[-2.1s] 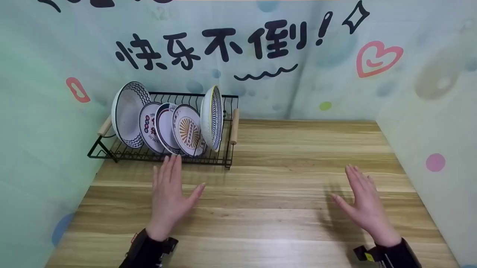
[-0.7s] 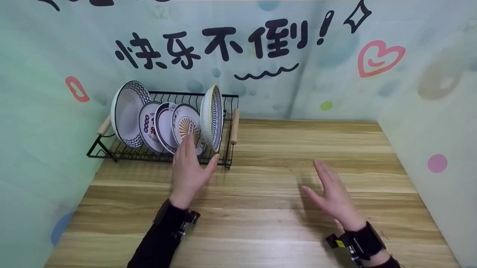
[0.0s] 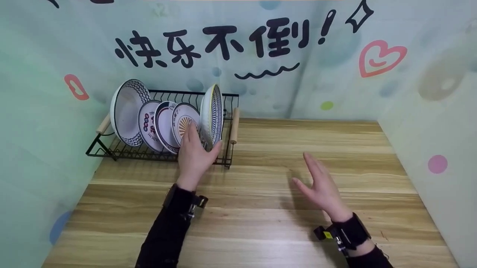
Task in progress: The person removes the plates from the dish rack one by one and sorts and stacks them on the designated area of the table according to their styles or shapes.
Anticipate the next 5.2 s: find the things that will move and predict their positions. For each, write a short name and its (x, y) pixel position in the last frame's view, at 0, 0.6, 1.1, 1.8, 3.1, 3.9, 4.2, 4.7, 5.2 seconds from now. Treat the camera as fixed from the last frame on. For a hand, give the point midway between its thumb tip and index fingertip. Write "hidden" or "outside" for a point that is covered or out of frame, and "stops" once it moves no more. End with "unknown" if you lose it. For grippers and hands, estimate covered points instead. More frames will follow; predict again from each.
yellow-rimmed plate with blue radial stripes: (212, 117) (212, 117) (213, 116) (211, 116) (214, 103) (242, 128) (250, 135) (262, 145) (266, 149)
left hand: (205, 126) (208, 120) (207, 123) (202, 124) (196, 113) (219, 132) (225, 138) (236, 146) (240, 149)
right hand: (298, 161) (292, 158) (289, 154) (288, 151) (287, 148) (292, 144) (292, 144) (292, 145) (293, 151)

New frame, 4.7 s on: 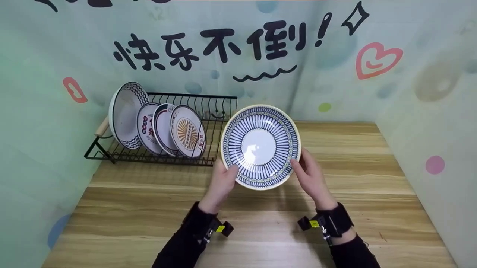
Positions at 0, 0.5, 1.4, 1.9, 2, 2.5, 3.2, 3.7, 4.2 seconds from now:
yellow-rimmed plate with blue radial stripes: (260, 147) (264, 151) (268, 153) (270, 154) (272, 156) (279, 154) (287, 151) (290, 151) (300, 151)
left hand: (235, 148) (238, 151) (245, 150) (243, 149) (242, 149) (232, 144) (226, 143) (219, 142) (213, 143)
right hand: (290, 147) (291, 152) (298, 154) (301, 152) (302, 152) (311, 149) (316, 148) (317, 150) (327, 152)

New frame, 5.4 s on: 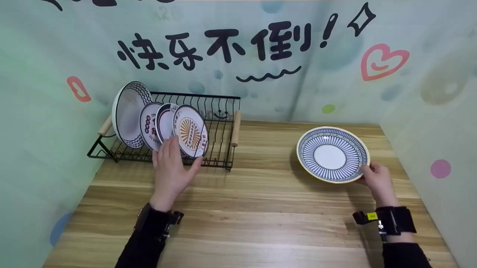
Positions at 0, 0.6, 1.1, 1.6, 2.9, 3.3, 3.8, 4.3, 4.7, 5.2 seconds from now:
yellow-rimmed plate with blue radial stripes: (332, 155) (343, 156) (346, 157) (346, 156) stops
left hand: (188, 141) (172, 141) (164, 138) (159, 135) (142, 122) (136, 115) (125, 112) (120, 113) (118, 112) (116, 111)
right hand: (360, 159) (370, 162) (371, 165) (371, 163) (383, 155) (387, 149) (385, 150) (380, 154) (377, 158) (371, 159)

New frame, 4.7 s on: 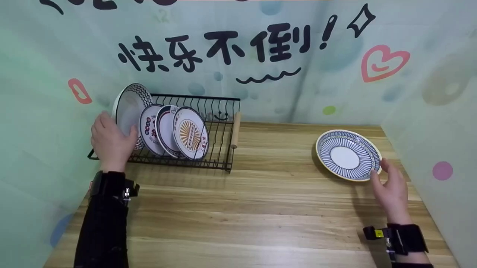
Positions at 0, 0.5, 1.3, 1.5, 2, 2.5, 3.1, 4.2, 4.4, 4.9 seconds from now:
white plate with black zigzag border: (133, 116) (133, 116) (133, 116) (133, 116) (133, 116) (133, 115) (135, 116) (120, 113) (117, 111) (111, 108)
left hand: (118, 114) (116, 113) (111, 109) (111, 110) (112, 115) (112, 118) (118, 120) (99, 119) (95, 118) (88, 115)
right hand: (378, 159) (371, 160) (366, 161) (366, 162) (365, 163) (363, 164) (365, 165) (360, 163) (358, 162) (353, 162)

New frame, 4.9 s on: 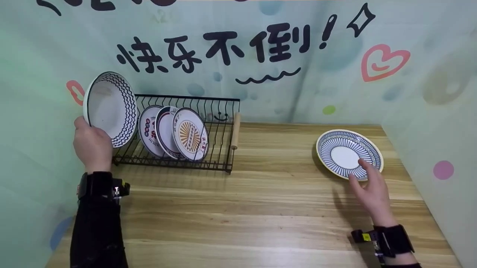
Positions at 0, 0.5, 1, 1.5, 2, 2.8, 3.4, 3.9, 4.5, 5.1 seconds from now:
white plate with black zigzag border: (110, 110) (103, 102) (100, 96) (107, 94) (115, 94) (145, 102) (174, 108) (195, 114) (220, 123) (226, 126)
left hand: (87, 117) (79, 111) (74, 107) (80, 108) (89, 110) (119, 117) (145, 120) (164, 124) (189, 131) (194, 133)
right hand: (354, 162) (347, 162) (344, 164) (343, 164) (341, 163) (338, 161) (333, 158) (325, 155) (314, 154) (311, 149)

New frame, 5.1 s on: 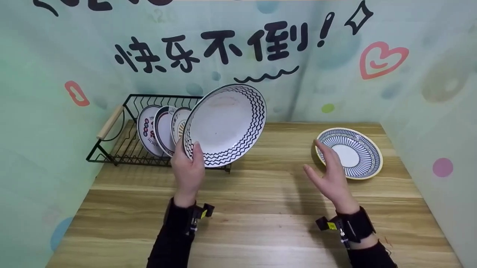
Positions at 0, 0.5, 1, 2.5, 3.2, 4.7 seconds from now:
white plate with black zigzag border: (224, 125) (235, 131) (250, 139) (272, 156) (272, 157) (286, 151)
left hand: (192, 133) (204, 135) (220, 142) (240, 152) (241, 152) (245, 148)
right hand: (309, 148) (306, 149) (303, 151) (300, 155) (301, 159) (315, 153)

